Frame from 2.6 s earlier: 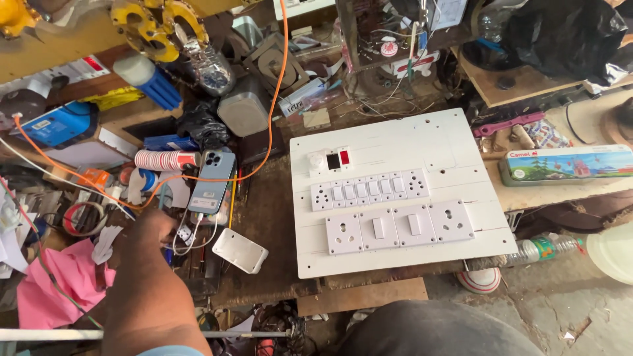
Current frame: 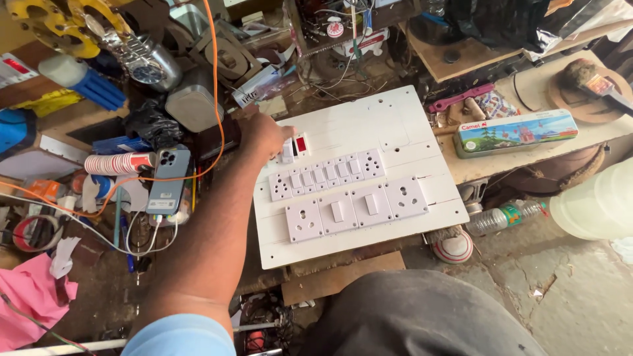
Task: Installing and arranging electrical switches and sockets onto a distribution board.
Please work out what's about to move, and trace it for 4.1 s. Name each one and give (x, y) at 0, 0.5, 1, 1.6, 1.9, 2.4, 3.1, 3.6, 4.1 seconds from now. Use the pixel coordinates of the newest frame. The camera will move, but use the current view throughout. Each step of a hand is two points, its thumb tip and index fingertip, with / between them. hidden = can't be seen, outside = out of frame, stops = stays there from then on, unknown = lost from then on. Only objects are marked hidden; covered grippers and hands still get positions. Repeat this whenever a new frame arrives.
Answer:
left hand: (295, 131)/(280, 140) (293, 146)/(288, 130) (286, 158)/(272, 134) (271, 221)/(266, 195) (261, 231)/(264, 202) (261, 231)/(261, 207) stops

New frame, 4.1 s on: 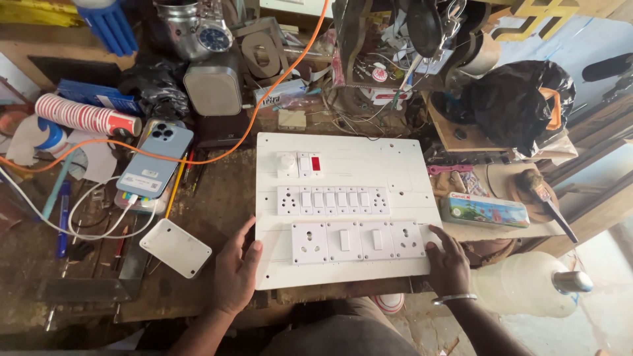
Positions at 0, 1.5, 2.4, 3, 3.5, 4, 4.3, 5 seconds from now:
left hand: (259, 243)/(253, 219) (272, 252)/(256, 223) (333, 248)/(309, 210) (356, 252)/(330, 211) (370, 250)/(343, 212) (383, 251)/(355, 212) (394, 248)/(367, 210) (402, 245)/(377, 208)

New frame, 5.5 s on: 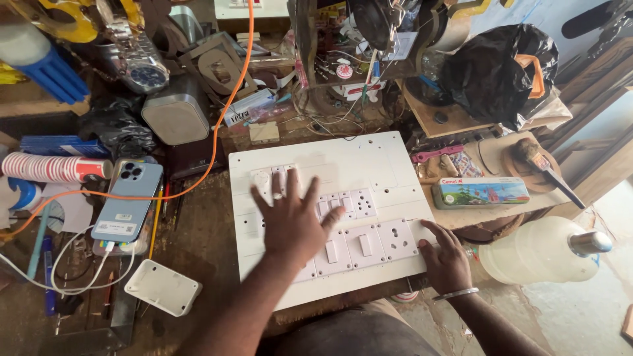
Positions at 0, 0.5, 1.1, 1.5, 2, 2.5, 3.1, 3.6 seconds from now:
left hand: (343, 210)/(314, 180) (319, 206)/(291, 175) (309, 210)/(281, 183) (286, 227)/(260, 199) (257, 273)/(242, 241) (249, 277)/(240, 243) stops

